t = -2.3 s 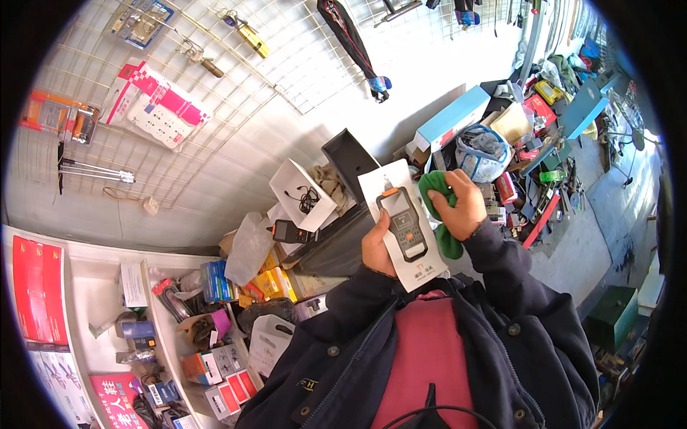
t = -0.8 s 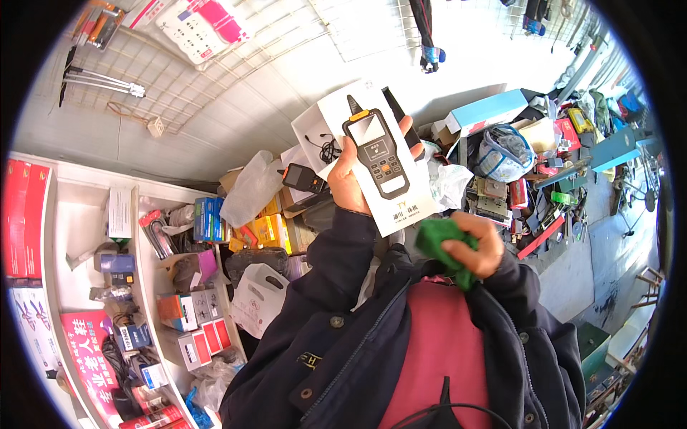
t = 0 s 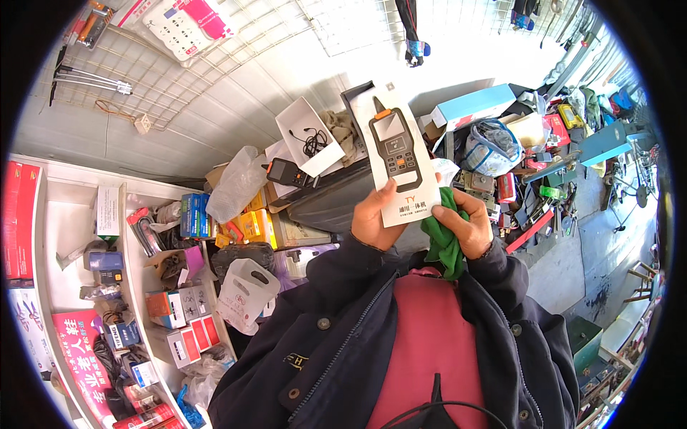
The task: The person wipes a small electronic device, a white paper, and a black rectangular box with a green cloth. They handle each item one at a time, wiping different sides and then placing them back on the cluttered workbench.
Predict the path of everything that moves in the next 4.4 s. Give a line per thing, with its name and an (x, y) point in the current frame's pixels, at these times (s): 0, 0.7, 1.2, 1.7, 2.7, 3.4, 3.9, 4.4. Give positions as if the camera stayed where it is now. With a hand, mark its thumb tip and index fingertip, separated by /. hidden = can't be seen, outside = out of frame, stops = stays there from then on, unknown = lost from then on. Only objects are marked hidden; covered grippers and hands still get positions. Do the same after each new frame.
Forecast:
white paper leaflet with device picture: (395, 152) (423, 141) (417, 141) (310, 137) (310, 144) stops
green cloth: (443, 238) (447, 218) (453, 210) (442, 190) (433, 176) (438, 193) (438, 220) (459, 141)
black rectangular box: (355, 110) (355, 110) (355, 110) (355, 110) (355, 110) (371, 115) (375, 124) (393, 122)
left hand: (388, 174)/(417, 153) (430, 171)/(452, 169) (423, 171)/(440, 166) (315, 141)/(327, 141) (329, 202)/(341, 208) (352, 176)/(361, 179) (354, 142)/(386, 147) (370, 130)/(392, 134)
right hand: (436, 210)/(430, 204) (449, 192)/(448, 179) (455, 185)/(454, 177) (455, 158)/(448, 156) (412, 151)/(427, 154) (420, 166)/(428, 171) (419, 193)/(420, 193) (458, 128)/(456, 116)

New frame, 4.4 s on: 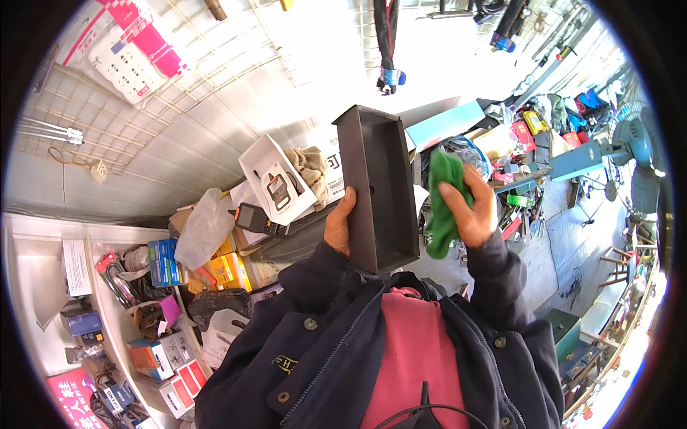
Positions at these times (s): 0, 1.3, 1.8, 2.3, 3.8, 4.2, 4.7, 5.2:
green cloth: (444, 198) (447, 192) (452, 203) (439, 250) (429, 238) (424, 272) (475, 221) (438, 251)
black rectangular box: (379, 190) (414, 210) (399, 208) (390, 210) (373, 211) (371, 212) (397, 225) (401, 224)
left hand: (348, 186)/(371, 186) (383, 207)/(400, 201) (350, 207)/(381, 190) (352, 205)/(371, 191) (368, 226)/(374, 206) (368, 225)/(373, 206) (379, 231)/(384, 209) (391, 232)/(347, 160)
right hand: (444, 186)/(442, 171) (443, 188)/(450, 171) (460, 159)/(446, 159) (436, 222)/(434, 222) (425, 217)/(426, 198) (415, 268)/(422, 251) (482, 199)/(479, 173) (423, 244)/(432, 208)

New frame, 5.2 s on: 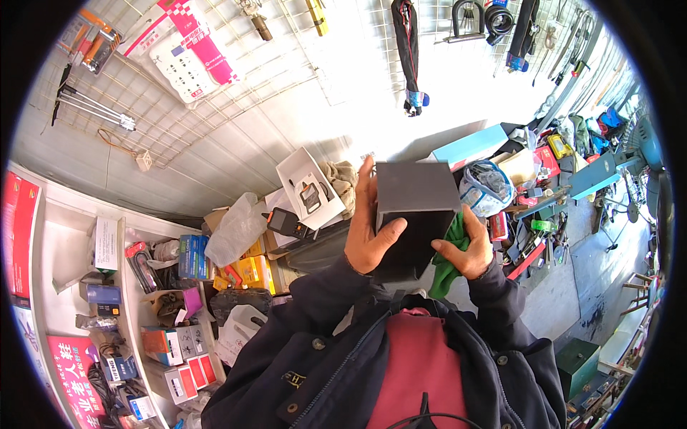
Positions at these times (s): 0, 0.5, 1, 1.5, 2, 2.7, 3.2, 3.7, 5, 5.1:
white paper leaflet with device picture: (310, 196) (310, 196) (310, 196) (310, 196) (310, 196) (310, 196) (310, 196) (310, 196) (314, 153) (342, 156)
green cloth: (451, 250) (459, 245) (433, 213) (460, 212) (488, 229) (444, 274) (452, 285) (455, 283) (439, 276) (439, 275)
black rectangular box: (413, 214) (408, 222) (404, 219) (412, 218) (389, 220) (395, 238) (413, 226) (428, 216) (445, 208) (446, 207)
left hand: (405, 222)/(370, 162) (393, 206)/(393, 184) (397, 217)/(395, 191) (396, 203)/(389, 188) (346, 175)/(343, 168) (362, 191)/(363, 185) (377, 194)/(399, 188) (358, 221)/(361, 212) (303, 147)/(304, 142) (331, 147)/(332, 142)
right hand: (437, 242)/(446, 210) (465, 221)/(460, 200) (430, 207)/(430, 192) (456, 191)/(455, 183) (523, 192)/(487, 176) (433, 261)/(432, 245) (440, 253)/(436, 238) (451, 246)/(444, 235) (456, 242)/(453, 231) (457, 240)/(455, 229)

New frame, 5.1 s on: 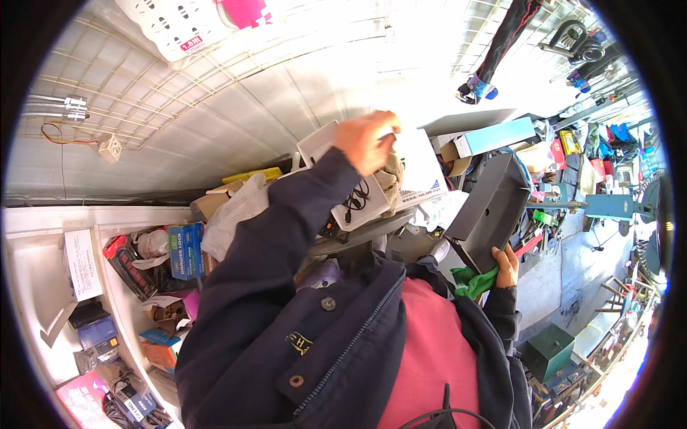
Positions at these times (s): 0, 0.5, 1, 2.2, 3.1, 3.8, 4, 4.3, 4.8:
white paper leaflet with device picture: (413, 159) (410, 174) (415, 156) stops
green cloth: (472, 282) (474, 286) (484, 278) (467, 269) (458, 254) (462, 260) (456, 269) (465, 221) (478, 180)
black rectangular box: (488, 212) (486, 219) (484, 210) (475, 180) (438, 187) (451, 176) (444, 185) (434, 178) (453, 185)
left hand: (390, 136)/(394, 131) (409, 162)/(416, 161) (384, 151)/(391, 139) (463, 257)/(468, 182) (421, 228)/(418, 170) (422, 203)/(407, 160) (435, 208)/(421, 167) (433, 204)/(416, 161) (448, 213)/(436, 168)
right hand: (495, 251)/(493, 237) (492, 256)/(490, 241) (495, 247)/(492, 234) (476, 227)/(468, 211) (468, 221)/(454, 219) (451, 226)/(446, 205) (441, 228)/(436, 207) (471, 224)/(461, 204) (474, 165)/(472, 152)

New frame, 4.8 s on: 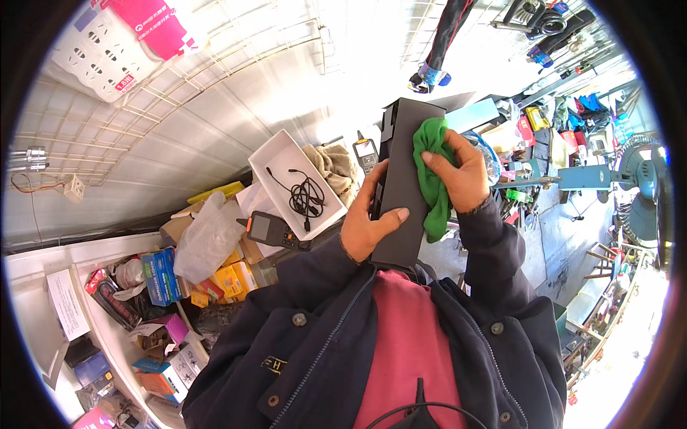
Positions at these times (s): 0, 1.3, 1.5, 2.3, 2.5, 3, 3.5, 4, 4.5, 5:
green cloth: (433, 174) (455, 194) (425, 156) (424, 159) (410, 206) (414, 221) (407, 223) (426, 208) (429, 167) (432, 178)
black rectangular box: (406, 182) (402, 191) (410, 200) (404, 198) (396, 190) (381, 175) (376, 170) (362, 160) (377, 178) (383, 182)
left hand: (403, 212)/(388, 166) (399, 220)/(386, 171) (406, 227)/(395, 176) (402, 222)/(391, 177) (395, 216)/(389, 173) (380, 198)/(379, 169) (373, 188)/(374, 159) (332, 177)/(358, 170) (320, 193)/(352, 180) (370, 203)/(368, 165)
right hand: (426, 159)/(423, 145) (465, 164)/(465, 154) (421, 169)/(428, 152) (422, 185)/(427, 172) (408, 213)/(408, 196) (408, 216)/(412, 198) (398, 219)/(398, 203) (423, 194)/(432, 183) (407, 173)/(428, 146) (413, 182)/(438, 158)

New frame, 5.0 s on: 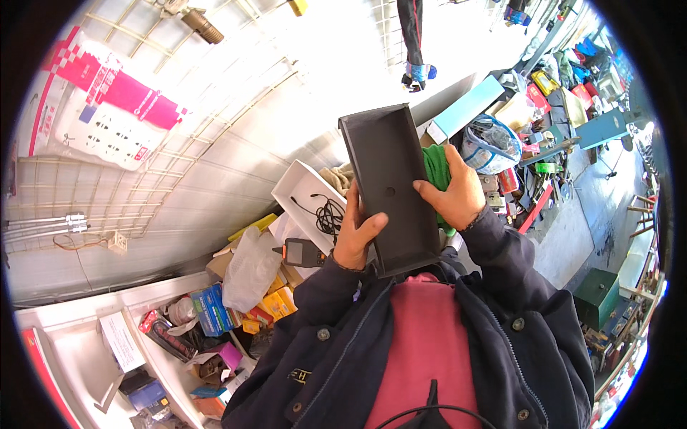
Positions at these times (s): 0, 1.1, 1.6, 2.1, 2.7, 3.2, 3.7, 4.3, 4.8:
green cloth: (437, 175) (438, 192) (419, 214) (405, 217) (425, 194) (449, 187) (452, 157) (466, 163) (440, 130)
black rectangular box: (390, 190) (393, 196) (368, 190) (364, 188) (379, 188) (407, 191) (413, 187) (385, 192) (413, 197)
left hand: (378, 212)/(373, 177) (379, 214)/(366, 182) (369, 211)/(365, 187) (368, 212)/(368, 190) (386, 210)/(385, 186) (404, 208)/(401, 175) (407, 210)/(404, 177) (377, 210)/(374, 185) (381, 217)/(375, 180)
right hand: (419, 182)/(438, 153) (431, 166)/(428, 159) (420, 207)/(425, 209) (408, 229)/(404, 217) (421, 183)/(425, 170) (447, 170)/(443, 146) (454, 147)/(450, 123) (485, 130)/(476, 110) (443, 153)/(444, 129)

